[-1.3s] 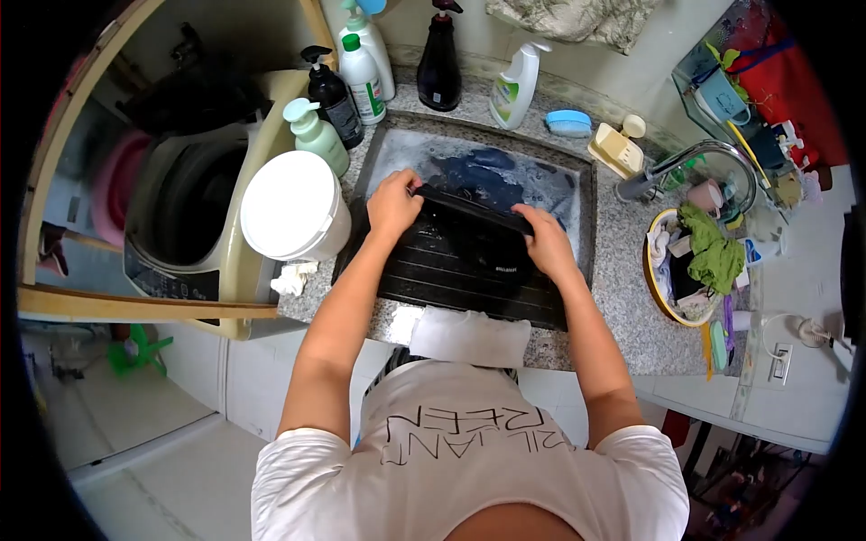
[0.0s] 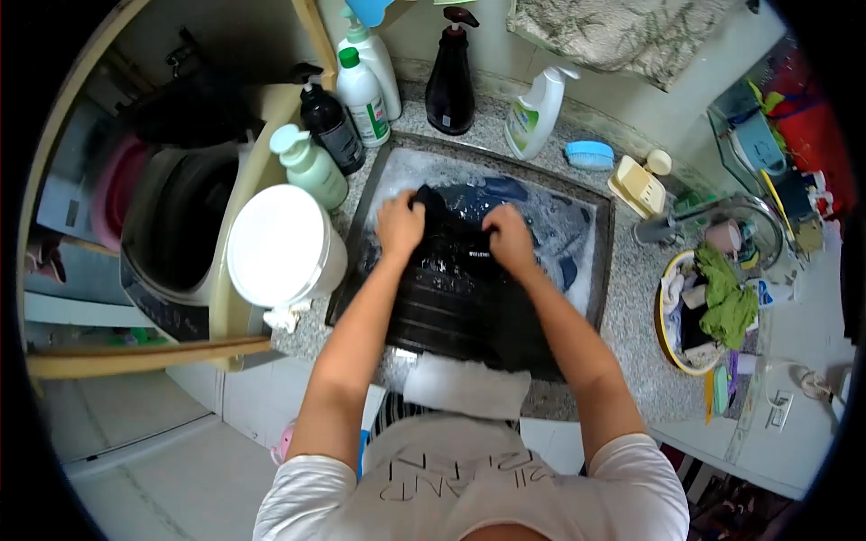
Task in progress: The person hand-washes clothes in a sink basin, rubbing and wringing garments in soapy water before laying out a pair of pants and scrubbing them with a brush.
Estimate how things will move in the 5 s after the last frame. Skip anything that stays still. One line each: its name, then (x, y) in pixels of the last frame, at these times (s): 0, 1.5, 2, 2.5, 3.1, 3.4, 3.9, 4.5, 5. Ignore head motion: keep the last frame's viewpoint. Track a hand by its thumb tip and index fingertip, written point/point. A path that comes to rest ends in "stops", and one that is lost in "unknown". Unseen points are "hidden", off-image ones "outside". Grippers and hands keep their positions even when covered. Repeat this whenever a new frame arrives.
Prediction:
black garment: (453, 246) (478, 243) (508, 213) (491, 215) (451, 228) (451, 223) (463, 229) (518, 172) (447, 231)
left hand: (421, 204)/(413, 190) (408, 216)/(416, 198) (423, 118)/(430, 105) (429, 158)/(436, 147) (437, 250)/(433, 243) (434, 243)/(430, 241) (438, 210)/(456, 222) (507, 143)/(515, 116) (426, 226)/(414, 204)
right hand: (496, 230)/(488, 223) (562, 214)/(569, 206) (594, 145)/(596, 135) (552, 160)/(555, 151) (468, 254)/(466, 235) (470, 242)/(471, 234) (480, 216)/(483, 207) (453, 243)/(464, 206) (476, 257)/(479, 217)

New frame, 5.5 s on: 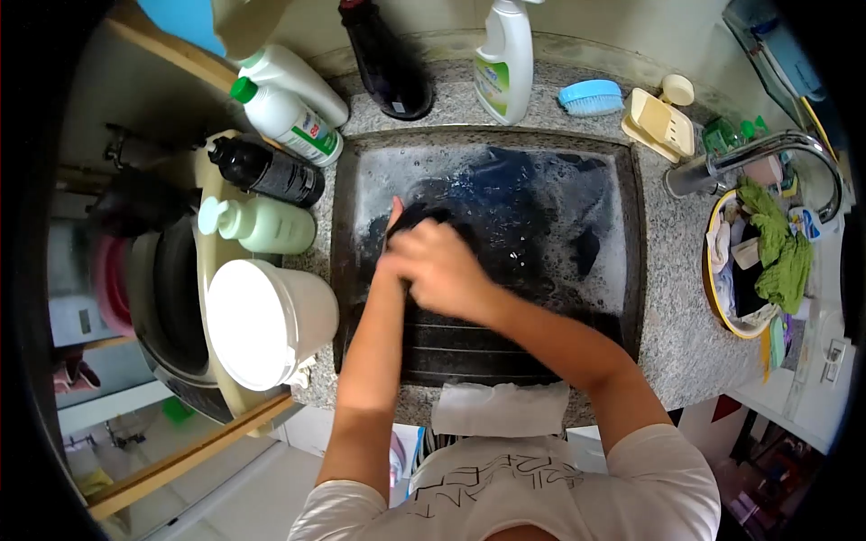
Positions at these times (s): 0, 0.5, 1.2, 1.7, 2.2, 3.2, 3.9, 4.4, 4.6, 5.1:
black garment: (425, 227) (437, 238) (420, 238) (424, 247) (415, 234) (415, 230) (396, 256) (414, 235) (418, 236) (396, 260)
left hand: (397, 198)/(429, 204) (410, 220)/(421, 214) (390, 209)/(419, 214) (412, 229)/(425, 223) (396, 233)/(383, 224) (404, 242)/(385, 219) (403, 233)/(420, 231) (398, 246)/(373, 229) (392, 234)/(377, 226) (409, 222)/(425, 216)
right hand: (418, 276)/(394, 265) (458, 211)/(448, 196) (435, 255)/(412, 242) (434, 228)/(427, 213) (469, 240)/(448, 224) (469, 238)/(445, 227) (400, 296)/(383, 284) (465, 237)/(447, 221) (465, 238)/(447, 225) (410, 284)/(399, 263)

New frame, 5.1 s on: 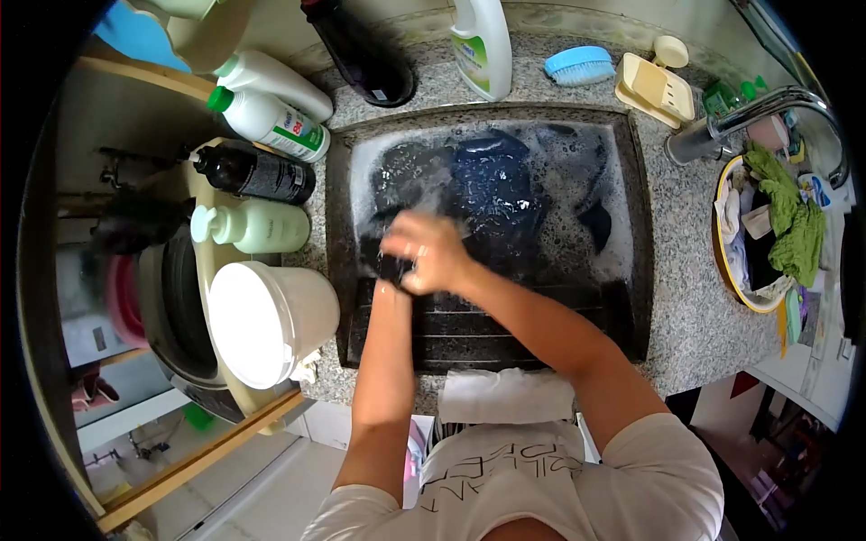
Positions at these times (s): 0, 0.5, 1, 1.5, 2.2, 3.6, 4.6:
black garment: (390, 249) (408, 228) (404, 246) (422, 226) (400, 246) (390, 241) (397, 248)
left hand: (401, 209)/(417, 202) (389, 236)/(368, 219) (390, 205)/(416, 198) (392, 226)/(389, 212) (393, 203)/(425, 196) (404, 222)/(412, 211) (388, 211)/(405, 207)
right hand: (404, 272)/(390, 252) (463, 234)/(439, 220) (393, 314)/(374, 307) (451, 205)/(445, 187) (385, 314)/(370, 306) (393, 260)/(378, 230) (388, 324)/(365, 323)

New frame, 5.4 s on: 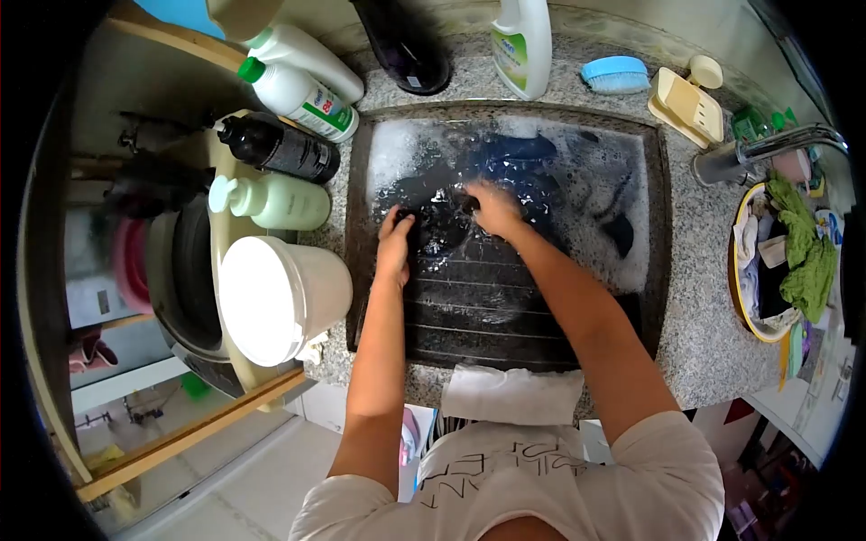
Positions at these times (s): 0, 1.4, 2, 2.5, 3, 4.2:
black garment: (436, 225) (414, 229) (426, 219) (422, 231) (423, 224) (425, 224)
left hand: (413, 216)/(407, 204) (386, 201)/(415, 192) (394, 211)/(398, 203) (395, 196)/(417, 195) (406, 210)/(418, 203) (403, 204)/(422, 200)
right hand: (473, 214)/(454, 192) (407, 271)/(389, 262) (461, 207)/(447, 184) (425, 246)/(408, 237) (433, 203)/(431, 180) (430, 203)/(430, 175)

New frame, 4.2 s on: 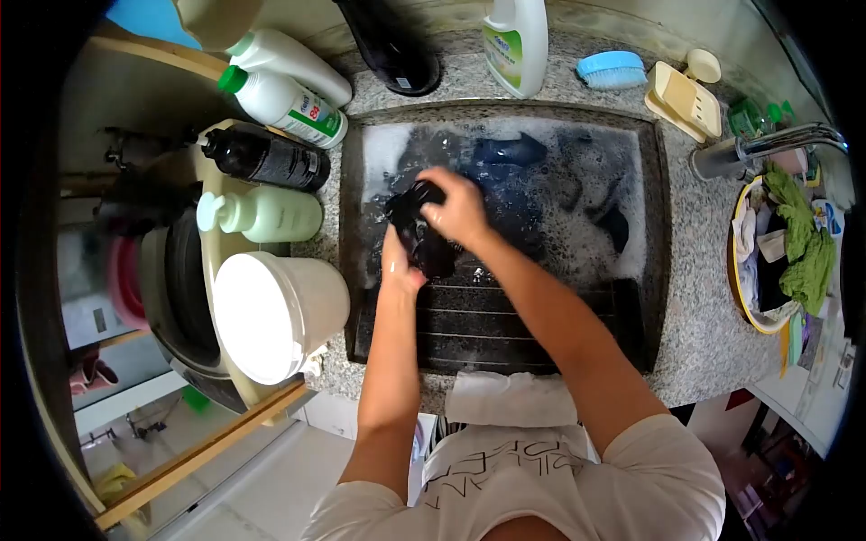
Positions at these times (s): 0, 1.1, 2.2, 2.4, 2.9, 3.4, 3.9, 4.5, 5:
black garment: (421, 230) (421, 235) (402, 234) (424, 227) (415, 224) (423, 235) (403, 219) (385, 229) (417, 221)
left hand: (397, 210)/(416, 205) (393, 218)/(413, 210) (393, 224)/(405, 210) (401, 232)/(401, 219) (390, 200)/(411, 202) (401, 212)/(418, 209) (397, 237)/(377, 218) (389, 211)/(408, 194) (380, 227)/(389, 218)
right hand: (424, 208)/(424, 180) (422, 220)/(419, 197) (400, 252)/(396, 219) (439, 210)/(439, 182) (430, 236)/(412, 227) (418, 212)/(418, 190) (448, 244)/(415, 187) (380, 286)/(348, 288) (439, 191)/(425, 163)

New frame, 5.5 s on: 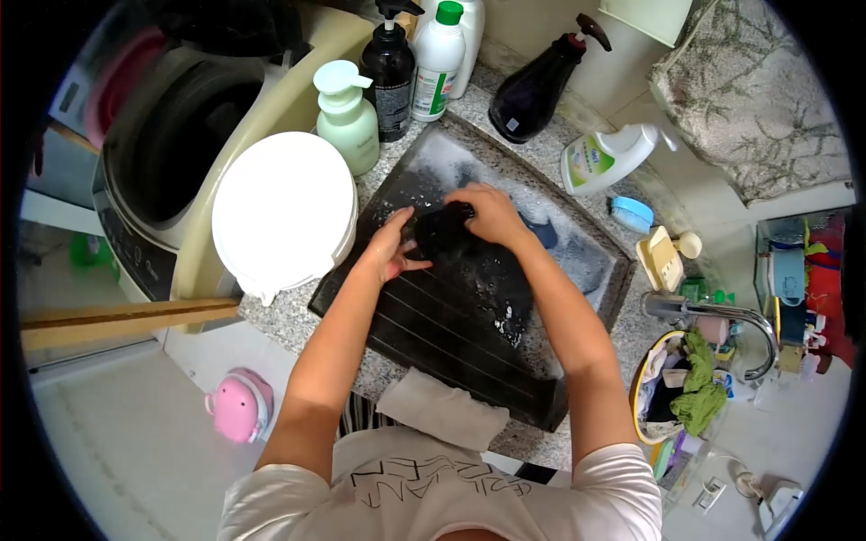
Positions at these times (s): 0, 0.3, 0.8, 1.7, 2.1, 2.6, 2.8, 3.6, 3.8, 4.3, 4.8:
black garment: (463, 250) (440, 244) (510, 250) (494, 305) (501, 292) (487, 291) (407, 248) hidden hidden hidden hidden
blue denim pants: (540, 234) (540, 234) (540, 234) (540, 234) (540, 234) (540, 234) (540, 234) (540, 234) (540, 253) (533, 273) (525, 288)
left hand: (412, 206)/(412, 213) (430, 201)/(450, 217) (504, 241)/(509, 233) (518, 363)/(526, 360) (506, 362)/(514, 359) (449, 321)/(453, 271) (314, 269)/(337, 231) (428, 263)/(429, 229) (457, 267)/(455, 253) (490, 253)/(482, 250) (485, 304)/(505, 287)
right hand: (471, 223)/(454, 203) (443, 301)/(415, 298) (537, 231)/(523, 225) (477, 281)/(478, 290) (495, 263)/(492, 274) (543, 238)/(522, 211) (532, 235)/(501, 202) (525, 298)/(556, 267) (514, 299)/(537, 268) (483, 288)/(502, 265) (539, 301)/(540, 284)

